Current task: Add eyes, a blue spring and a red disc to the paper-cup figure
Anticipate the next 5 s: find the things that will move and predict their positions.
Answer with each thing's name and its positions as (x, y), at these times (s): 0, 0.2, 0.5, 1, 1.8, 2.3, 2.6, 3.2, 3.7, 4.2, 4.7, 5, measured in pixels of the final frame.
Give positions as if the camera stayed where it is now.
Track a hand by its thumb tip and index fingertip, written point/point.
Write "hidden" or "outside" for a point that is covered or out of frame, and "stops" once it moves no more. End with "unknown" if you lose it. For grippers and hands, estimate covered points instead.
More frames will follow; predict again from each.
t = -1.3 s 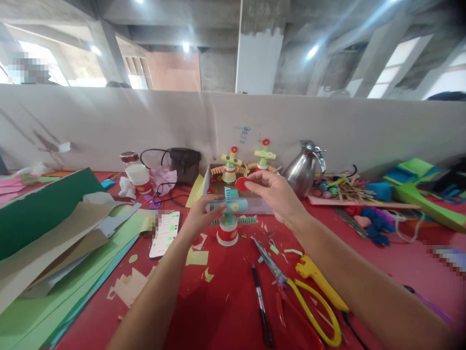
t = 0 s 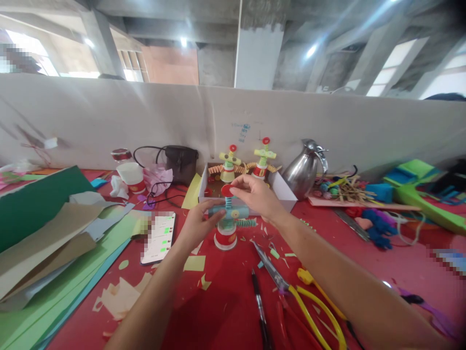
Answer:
red paper disc: (227, 191) (227, 191) (229, 190) (227, 191) (228, 191) (227, 191) (227, 193) (228, 192) (230, 190) (229, 192) (231, 190) (221, 183)
left hand: (224, 210)/(227, 203) (224, 210)/(227, 203) (225, 211)/(228, 202) (231, 199)/(228, 194) (235, 201)/(230, 196) (231, 203)/(225, 194) (230, 203)/(222, 193) (233, 202)/(227, 198) (229, 196)/(228, 196) (227, 195)/(226, 197) (228, 194)/(227, 195) (222, 188)/(218, 187)
right hand: (230, 189)/(232, 188) (229, 189)/(232, 189) (231, 188)/(233, 187) (230, 188)/(232, 187) (231, 188)/(233, 187) (231, 191)/(232, 190) (230, 191)/(231, 190) (232, 190)/(232, 189) (232, 190)/(233, 191) (256, 200)/(255, 193) (290, 276)/(282, 277) (322, 277)/(314, 278)

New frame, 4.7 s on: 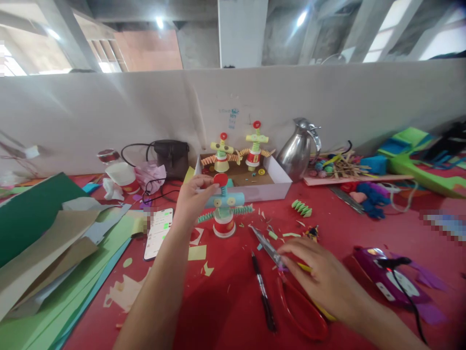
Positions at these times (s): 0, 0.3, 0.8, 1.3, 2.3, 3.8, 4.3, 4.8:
red paper disc: (221, 180) (209, 173) (199, 161) (205, 221) (209, 198) stops
yellow hot glue gun: (299, 254) (299, 254) (319, 246) (315, 245) (308, 223) (222, 196) (226, 197) (227, 196)
left hand: (219, 184)/(217, 185) (211, 178)/(207, 178) (202, 170)/(196, 167) (204, 226)/(206, 230) (206, 199)/(206, 199) (208, 198)/(209, 199) stops
right hand: (285, 254)/(277, 257) (315, 251)/(309, 253) (328, 261)/(322, 251) (324, 255)/(322, 251) (305, 232)/(298, 239) (243, 204)/(250, 216) (242, 206)/(257, 221) (239, 205)/(256, 221)

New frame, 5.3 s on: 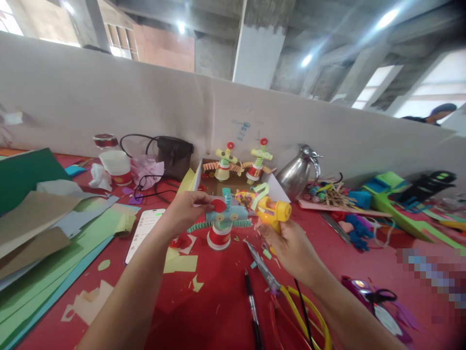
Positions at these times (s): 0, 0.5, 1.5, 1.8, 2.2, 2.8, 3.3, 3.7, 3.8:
red paper disc: (218, 206) (218, 206) (218, 207) (217, 206) (217, 206) (222, 189) (223, 192) stops
yellow hot glue gun: (270, 211) (267, 216) (288, 219) (291, 242) (298, 240) stops
left hand: (215, 207)/(215, 208) (215, 207)/(216, 207) (214, 207)/(215, 209) (214, 207)/(215, 208) (216, 208)/(215, 210) (223, 194)/(217, 194) stops
right hand: (255, 219)/(269, 237) (253, 226)/(266, 241) (279, 228)/(285, 232) (290, 244)/(291, 237) (224, 210)/(222, 193) (222, 207)/(218, 200) (224, 207)/(220, 203) stops

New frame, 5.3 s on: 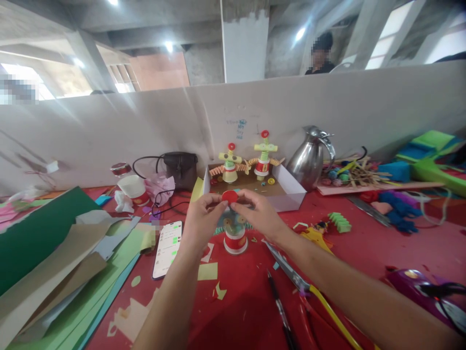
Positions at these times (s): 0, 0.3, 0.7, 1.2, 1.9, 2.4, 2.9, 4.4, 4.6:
left hand: (229, 201)/(228, 202) (230, 201)/(228, 202) (229, 200)/(220, 187) (231, 200)/(221, 186) (232, 199)/(218, 187) (226, 196)/(220, 187) (228, 197)/(224, 190) (233, 208)/(230, 198) (234, 208)/(228, 197)
right hand: (230, 205)/(228, 200) (231, 204)/(228, 200) (231, 207)/(229, 200) (232, 212)/(231, 200) (231, 213)/(230, 202) (232, 212)/(231, 202) (231, 211)/(231, 202) (231, 203)/(232, 198) (233, 205)/(234, 192)

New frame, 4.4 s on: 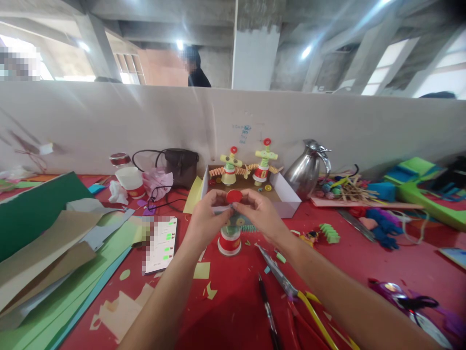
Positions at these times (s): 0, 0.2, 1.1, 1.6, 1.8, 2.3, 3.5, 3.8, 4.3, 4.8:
left hand: (233, 209)/(231, 199) (234, 208)/(229, 197) (223, 208)/(218, 188) (227, 217)/(222, 191) (225, 220)/(219, 188) (229, 220)/(230, 205) (233, 221)/(231, 207) (232, 219)/(229, 206) (226, 226)/(228, 205) (227, 225)/(228, 204)
right hand: (232, 204)/(233, 198) (233, 206)/(235, 194) (238, 213)/(242, 197) (246, 213)/(248, 194) (262, 203)/(259, 182) (289, 153)/(293, 143) (260, 218)/(259, 192) (241, 219)/(238, 208) (241, 219)/(238, 206) (247, 218)/(244, 203)

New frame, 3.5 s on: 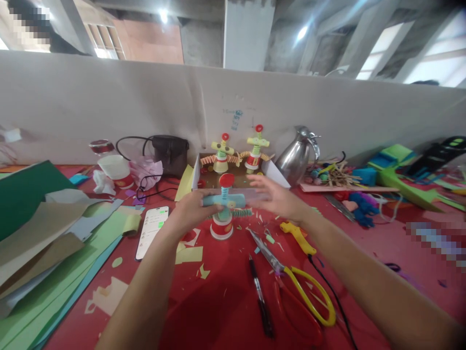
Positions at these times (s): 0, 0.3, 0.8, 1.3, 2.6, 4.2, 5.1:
paper-cup figure with blue head: (222, 218) (222, 217) (221, 216) (221, 218) (215, 224) (212, 225) (225, 218)
left hand: (223, 206)/(221, 194) (221, 205)/(220, 193) (216, 212)/(218, 192) (216, 210)/(218, 191) (229, 199)/(228, 197) unknown
right hand: (249, 202)/(249, 178) (230, 205)/(228, 194) (231, 204)/(228, 193) (236, 204)/(234, 189) (224, 191)/(223, 188) (221, 192)/(225, 177) (265, 192)/(266, 198)

